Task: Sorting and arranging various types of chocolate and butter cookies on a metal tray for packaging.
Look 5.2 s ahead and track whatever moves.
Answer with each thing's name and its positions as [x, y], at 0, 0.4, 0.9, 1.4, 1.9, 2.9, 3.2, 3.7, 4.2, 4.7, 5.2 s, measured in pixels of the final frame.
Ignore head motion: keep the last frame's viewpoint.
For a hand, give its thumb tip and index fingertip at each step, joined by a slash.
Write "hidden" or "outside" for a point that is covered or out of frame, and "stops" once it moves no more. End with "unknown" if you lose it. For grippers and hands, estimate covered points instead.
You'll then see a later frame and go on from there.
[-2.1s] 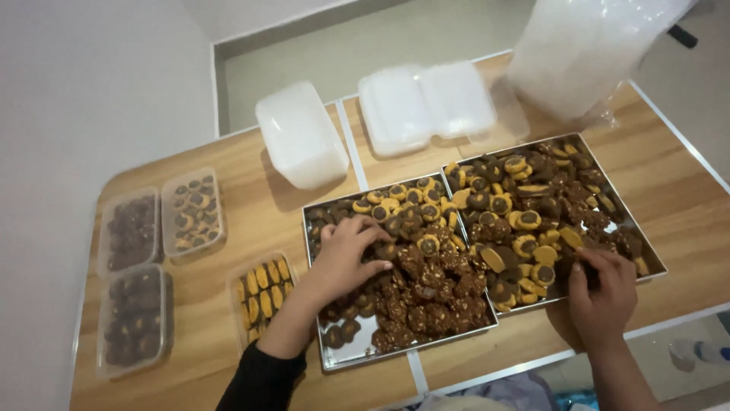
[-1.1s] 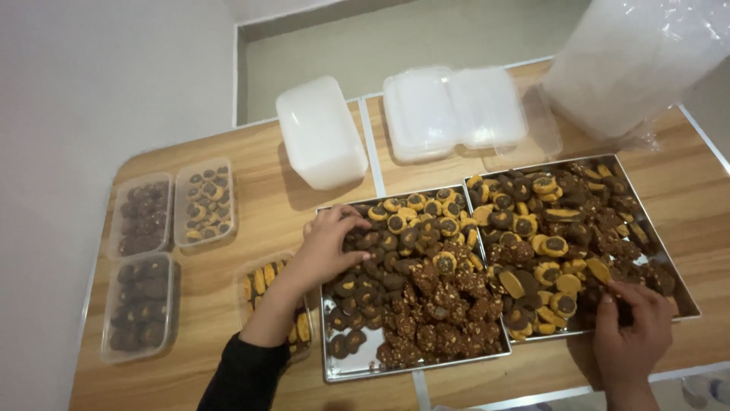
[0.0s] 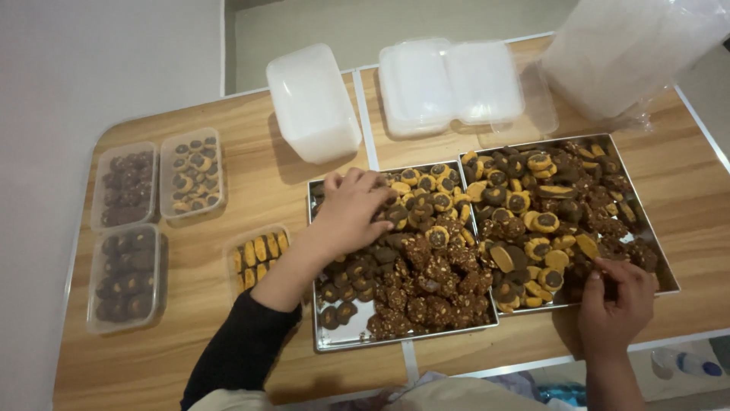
left hand: [394, 229]/[400, 197] [395, 232]/[399, 204] [378, 222]/[368, 201] [423, 215]/[437, 186] [425, 229]/[425, 213] [341, 219]/[340, 213] [341, 215]/[339, 212] [339, 214]/[340, 206] [348, 216]/[340, 209] [380, 205]/[353, 222] [376, 201]/[369, 214]

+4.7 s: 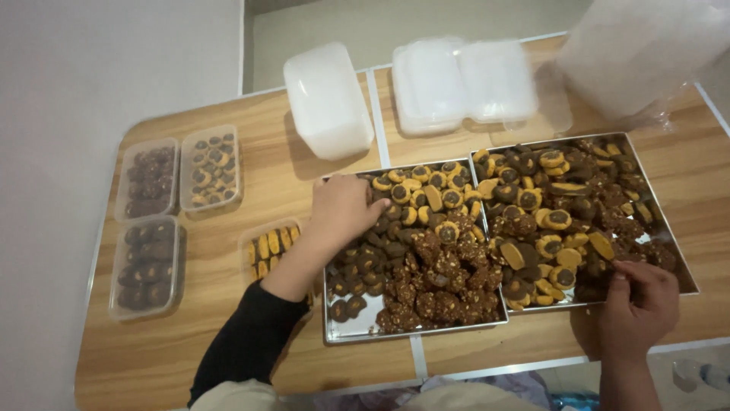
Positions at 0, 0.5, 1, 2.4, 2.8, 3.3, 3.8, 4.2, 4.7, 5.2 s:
round dark chocolate cookie: hidden hidden hidden [583, 271] [556, 273] [448, 293] hidden hidden hidden hidden
left hand: [389, 200]/[363, 216] [386, 196]/[379, 209] [375, 208]/[368, 203] [402, 292]/[400, 300] [439, 305]/[439, 296] [444, 299]/[439, 303] [382, 254]/[378, 252] [376, 250]/[367, 243] [386, 257]/[374, 236] [385, 257]/[377, 237]
right hand: [625, 274]/[620, 265] [622, 273]/[616, 267] [640, 273]/[642, 262] [580, 280]/[601, 268] [548, 287]/[569, 262] [456, 298]/[455, 284] [593, 274]/[611, 261] [640, 281]/[649, 276] [603, 279]/[608, 275] [571, 282]/[598, 266]

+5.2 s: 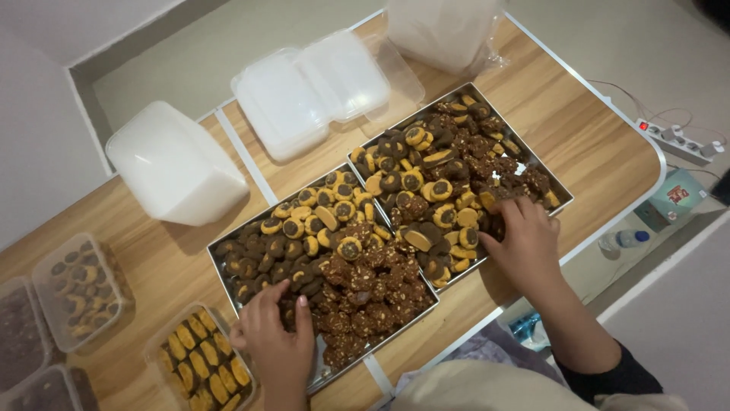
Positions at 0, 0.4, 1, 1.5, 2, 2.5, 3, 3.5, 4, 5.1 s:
round dark chocolate cookie: hidden [494, 220] [480, 218] [360, 312] [346, 340] [299, 358] [282, 312] hidden hidden hidden
left hand: [302, 300]/[288, 282] [303, 301]/[290, 284] [312, 308]/[307, 290] [352, 327]/[361, 298] [344, 350]/[345, 326] [303, 368]/[300, 349] [285, 314]/[280, 303] [280, 320]/[276, 309] [282, 330]/[283, 327] [284, 328]/[286, 321]
right hand: [479, 236]/[494, 213] [485, 226]/[497, 209] [485, 228]/[493, 199] [384, 340]/[366, 333] [355, 358]/[342, 329] [339, 321]/[326, 315] [300, 263]/[302, 253] [517, 197]/[514, 193] [454, 250]/[443, 229] [417, 255]/[421, 242]

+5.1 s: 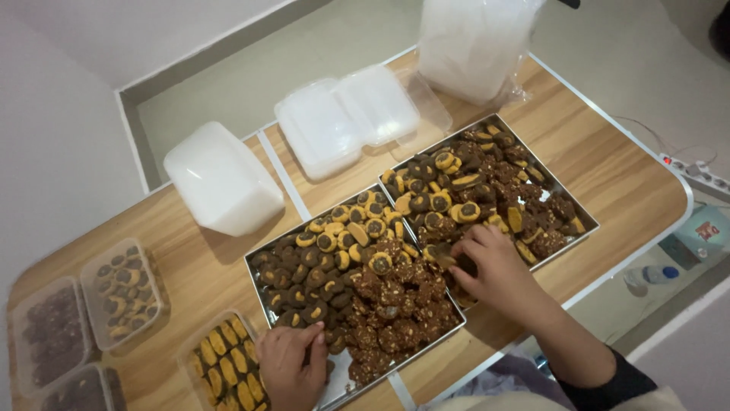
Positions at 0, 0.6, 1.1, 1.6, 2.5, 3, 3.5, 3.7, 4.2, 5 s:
oval butter cookie with chocolate edge: [443, 257] [502, 243] hidden hidden hidden hidden hidden hidden hidden hidden
round dark chocolate cookie: hidden hidden hidden hidden hidden [468, 270] [417, 277] [390, 315] [347, 345] [287, 330]
left hand: [320, 335]/[322, 329] [315, 336]/[316, 329] [315, 339]/[316, 330] [314, 342]/[314, 336] [319, 345]/[319, 340] [324, 341]/[326, 338] [330, 344]/[336, 337] [329, 351]/[333, 335] [345, 365]/[343, 335] [298, 324]/[290, 301]
right hand: [450, 271]/[454, 259] [508, 249]/[514, 244] [479, 265]/[466, 252] [481, 280]/[463, 255] [475, 272]/[464, 253] [478, 275]/[471, 270] [438, 286]/[437, 284] [412, 320]/[414, 323] [371, 352]/[366, 350] [475, 244]/[475, 228]

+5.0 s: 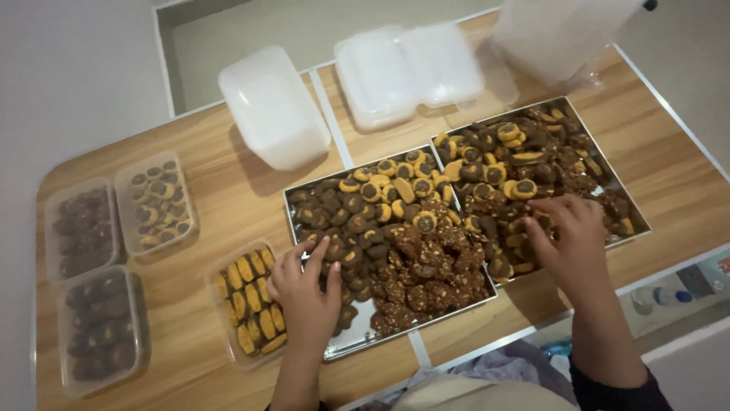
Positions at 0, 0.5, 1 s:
right hand: [526, 220]/[530, 205] [509, 231]/[518, 215] [499, 234]/[489, 216]

